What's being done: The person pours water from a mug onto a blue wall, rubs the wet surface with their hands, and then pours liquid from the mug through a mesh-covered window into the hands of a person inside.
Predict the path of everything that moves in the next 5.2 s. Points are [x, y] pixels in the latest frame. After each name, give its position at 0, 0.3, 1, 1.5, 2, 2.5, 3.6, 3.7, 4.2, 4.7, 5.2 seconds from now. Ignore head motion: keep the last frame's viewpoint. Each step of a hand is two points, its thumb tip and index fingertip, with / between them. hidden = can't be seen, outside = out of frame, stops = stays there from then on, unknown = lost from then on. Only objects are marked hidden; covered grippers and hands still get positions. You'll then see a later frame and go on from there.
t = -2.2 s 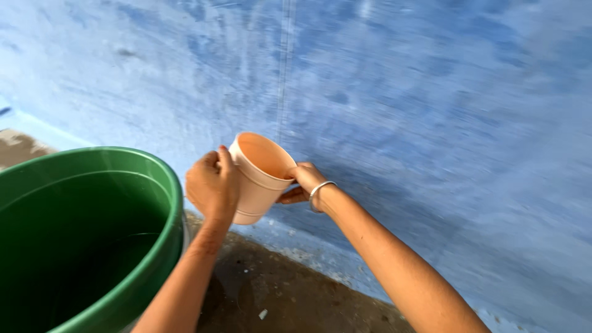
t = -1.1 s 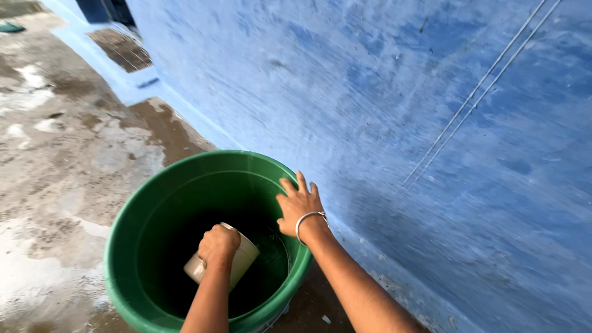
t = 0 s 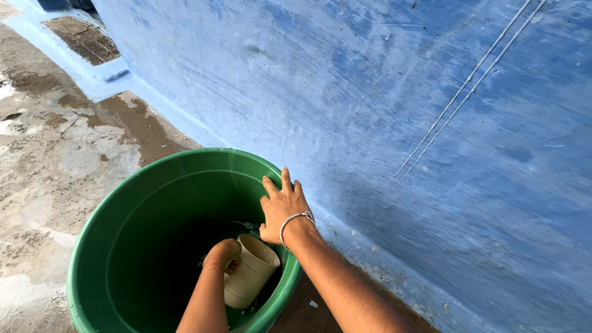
peach plastic mug: [248, 271] [239, 253] [231, 245] [219, 219] [312, 250] hidden hidden hidden hidden hidden hidden
left hand: [235, 253]/[237, 261] [226, 255]/[226, 259] [218, 245]/[220, 248] [195, 242]/[205, 251] [268, 260]/[255, 292] unknown
right hand: [268, 226]/[274, 208] [268, 227]/[274, 209] [268, 204]/[269, 193] [307, 235]/[309, 204] [434, 202]/[441, 168] unknown

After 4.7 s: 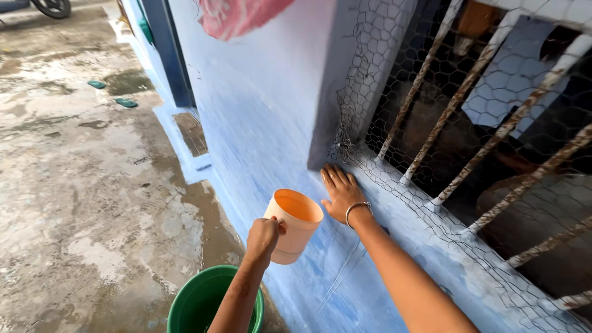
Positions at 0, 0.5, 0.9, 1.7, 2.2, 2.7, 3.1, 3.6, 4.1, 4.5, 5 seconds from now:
peach plastic mug: [292, 226] [292, 240] [288, 236] [305, 232] [308, 228] [309, 227] [302, 233] [301, 236] [303, 237] stops
left hand: [273, 218]/[283, 233] [269, 225]/[275, 237] [263, 219]/[267, 225] [278, 221]/[284, 225] [282, 217]/[287, 222] [281, 216]/[289, 222] [273, 222]/[280, 225] [273, 226]/[281, 230] stops
right hand: [323, 202]/[325, 169] [327, 201]/[328, 172] [330, 189]/[334, 180] [345, 192]/[343, 195] [342, 191]/[342, 193] [341, 188]/[345, 190] [348, 190]/[349, 191] [352, 190]/[353, 194] stops

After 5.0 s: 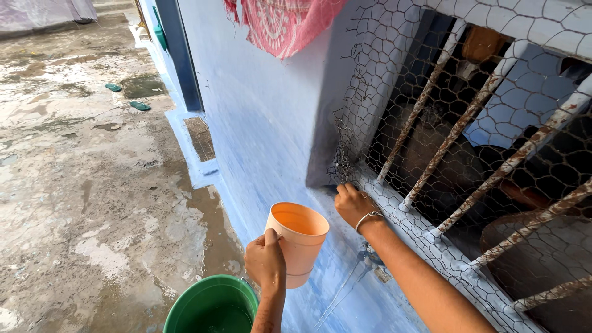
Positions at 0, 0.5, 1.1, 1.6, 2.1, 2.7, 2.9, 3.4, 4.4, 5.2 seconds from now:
peach plastic mug: [297, 244] [294, 246] [299, 246] [301, 246] [295, 251] [289, 249] [304, 249] [327, 234] [324, 235] [315, 233]
left hand: [270, 232]/[278, 236] [268, 235]/[276, 238] [272, 235]/[280, 238] [274, 235]/[283, 240] [269, 239]/[275, 244] [264, 242]/[268, 247] [275, 238]/[280, 247] [298, 216]/[306, 225] [295, 215]/[300, 218] [289, 215]/[296, 218]
right hand: [344, 201]/[346, 204] [345, 197]/[342, 193] [348, 197]/[345, 193] [346, 199]/[341, 190] [336, 208]/[343, 194] [326, 212]/[329, 193] [306, 227]/[300, 224] [331, 204]/[330, 212] [367, 215]/[382, 186] [367, 217]/[384, 187]

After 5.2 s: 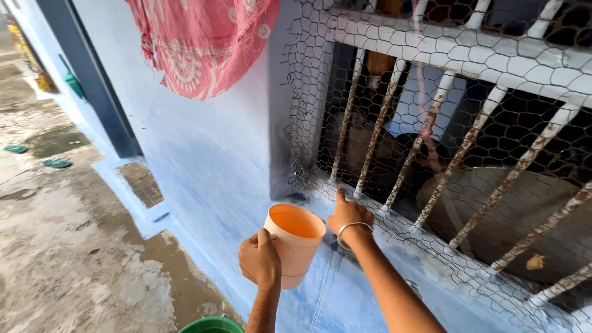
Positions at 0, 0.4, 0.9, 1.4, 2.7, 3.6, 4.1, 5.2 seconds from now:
peach plastic mug: [293, 245] [296, 245] [300, 234] [293, 237] [331, 242] [312, 260] [324, 246] [323, 255]
left hand: [264, 234]/[271, 236] [263, 231]/[270, 235] [266, 221]/[275, 226] [262, 226]/[270, 232] [294, 225]/[301, 238] [279, 245]/[289, 250] [290, 228]/[300, 237] [289, 238]/[296, 250]
right hand: [336, 217]/[344, 187] [337, 216]/[350, 186] [341, 216]/[331, 192] [338, 233]/[335, 191] [384, 195]/[373, 193] [363, 229]/[384, 198] [365, 224]/[368, 195] [360, 227]/[368, 197]

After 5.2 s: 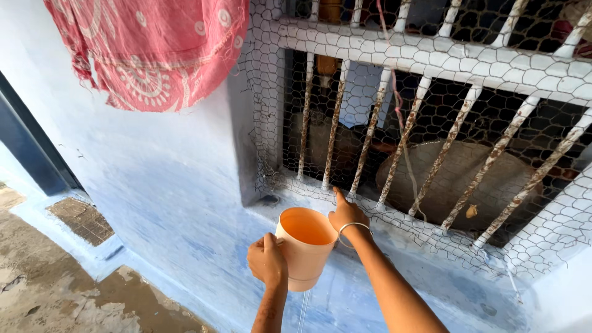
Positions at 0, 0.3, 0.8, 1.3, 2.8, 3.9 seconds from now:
peach plastic mug: [305, 248] [300, 247] [296, 241] [320, 242] [312, 230] [314, 234]
left hand: [269, 237]/[278, 249] [265, 237]/[274, 249] [263, 234]/[273, 243] [281, 226]/[288, 239] [273, 229]/[280, 242] [277, 224]/[282, 233]
right hand: [334, 214]/[336, 185] [331, 215]/[344, 191] [328, 208]/[334, 208] [316, 242]/[316, 246] [350, 207]/[346, 200] [306, 211]/[306, 218]

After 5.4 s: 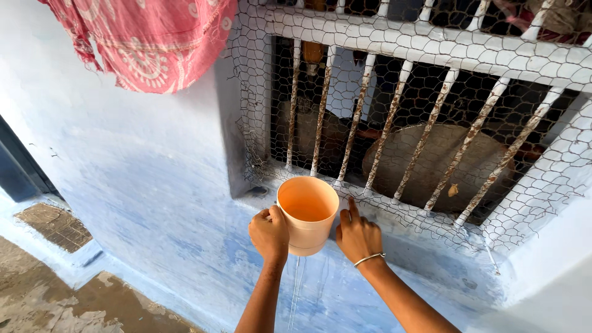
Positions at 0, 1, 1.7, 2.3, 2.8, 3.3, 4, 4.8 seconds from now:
peach plastic mug: [307, 215] [307, 216] [311, 218] [314, 220] [316, 217] [316, 219] [306, 225] [226, 246]
left hand: [272, 210]/[279, 220] [271, 212]/[279, 218] [285, 214]/[288, 216] [288, 211]/[293, 223] [287, 213]/[294, 228] [291, 214]/[297, 227] [273, 215]/[281, 222] [190, 245]/[198, 247]
right hand: [345, 224]/[348, 217] [348, 235]/[347, 223] [313, 203]/[312, 203] [309, 198]/[311, 204] [355, 162]/[348, 168] [320, 206]/[319, 206] [294, 204]/[291, 210] [254, 207]/[248, 192]

